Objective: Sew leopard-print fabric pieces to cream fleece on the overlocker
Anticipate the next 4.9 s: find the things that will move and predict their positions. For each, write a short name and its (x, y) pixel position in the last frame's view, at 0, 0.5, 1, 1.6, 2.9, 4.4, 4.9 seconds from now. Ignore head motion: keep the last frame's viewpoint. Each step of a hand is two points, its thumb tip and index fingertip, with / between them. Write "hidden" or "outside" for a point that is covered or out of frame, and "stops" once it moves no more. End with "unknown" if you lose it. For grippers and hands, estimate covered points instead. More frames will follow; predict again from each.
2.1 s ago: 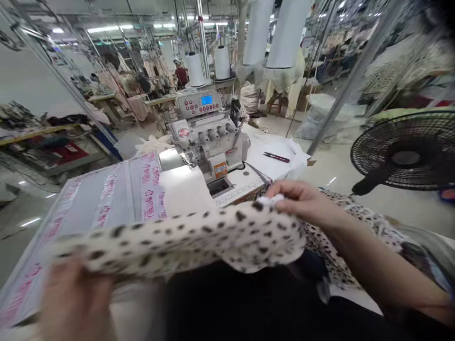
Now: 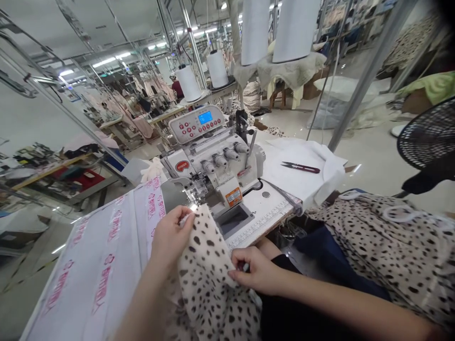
leopard-print fabric piece with cream fleece: (212, 284) (213, 291) (212, 283) (212, 274) (187, 257) (181, 221) (184, 253)
left hand: (193, 214)/(191, 216) (210, 230)/(206, 210) (216, 222)/(206, 202) (195, 216)/(199, 213) (167, 179)/(161, 168) unknown
right hand: (232, 275)/(240, 275) (231, 275)/(239, 274) (229, 261)/(236, 259) (230, 273)/(243, 274) (210, 233)/(217, 228) (226, 288)/(227, 282) (239, 305)/(247, 307)

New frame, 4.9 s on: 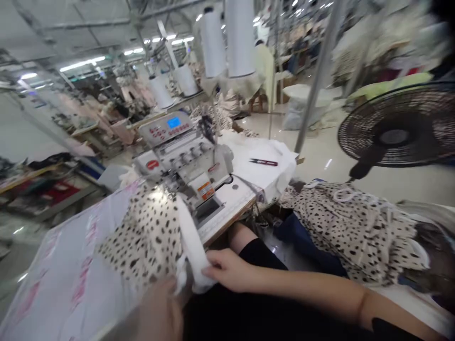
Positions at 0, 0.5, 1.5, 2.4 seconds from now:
left hand: (170, 299)/(179, 285) (182, 282)/(181, 266) (171, 314)/(175, 300) (184, 280)/(186, 263)
right hand: (204, 276)/(211, 277) (202, 280)/(204, 280) (213, 299)/(211, 295) (200, 256)/(197, 258)

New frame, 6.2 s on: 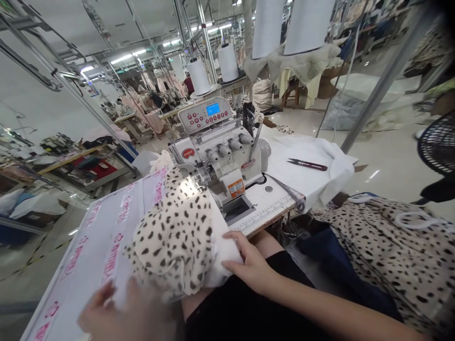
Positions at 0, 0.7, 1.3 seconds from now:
left hand: (158, 278)/(140, 276) (134, 280)/(134, 275) (164, 313)/(170, 290)
right hand: (225, 263)/(224, 236) (229, 282)/(226, 278) (233, 302)/(228, 292)

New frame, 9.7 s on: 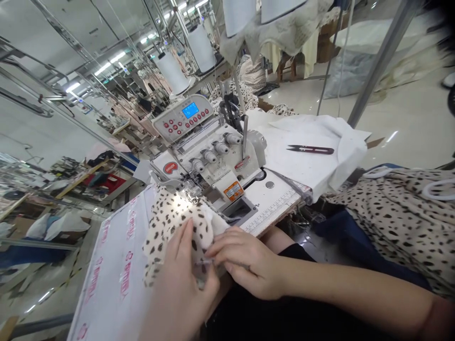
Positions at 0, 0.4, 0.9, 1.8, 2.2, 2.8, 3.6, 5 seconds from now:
leopard-print fabric piece with cream fleece: (181, 232) (190, 236) (194, 235) (194, 239) (193, 237) (190, 237) (186, 235) (185, 230)
left hand: (208, 261)/(193, 222) (198, 233)/(194, 213) (191, 231)/(204, 212) (184, 229)/(196, 209) (193, 227)/(196, 212) (194, 233)/(201, 213) (202, 228)/(206, 213) (206, 236)/(208, 224)
right hand: (229, 262)/(213, 270) (219, 223)/(212, 210) (210, 240)/(217, 243) (211, 229)/(227, 232) (213, 231)/(228, 234) (216, 235)/(229, 238) (217, 234)/(231, 238) (216, 249)/(223, 257)

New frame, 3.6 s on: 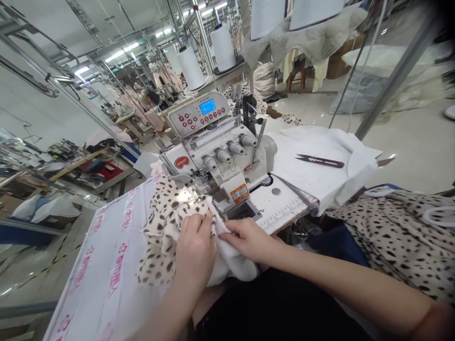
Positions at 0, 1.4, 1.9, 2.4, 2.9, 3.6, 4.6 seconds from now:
left hand: (208, 227)/(213, 213) (212, 236)/(214, 224) (209, 217)/(209, 211) (214, 210)/(211, 205) (206, 246)/(198, 246) (199, 239)/(207, 233) (201, 219)/(210, 204)
right hand: (221, 235)/(236, 241) (220, 251)/(226, 259) (216, 234)/(226, 241) (217, 225)/(218, 233) (220, 236)/(223, 241) (198, 263)/(196, 258) (217, 234)/(215, 239)

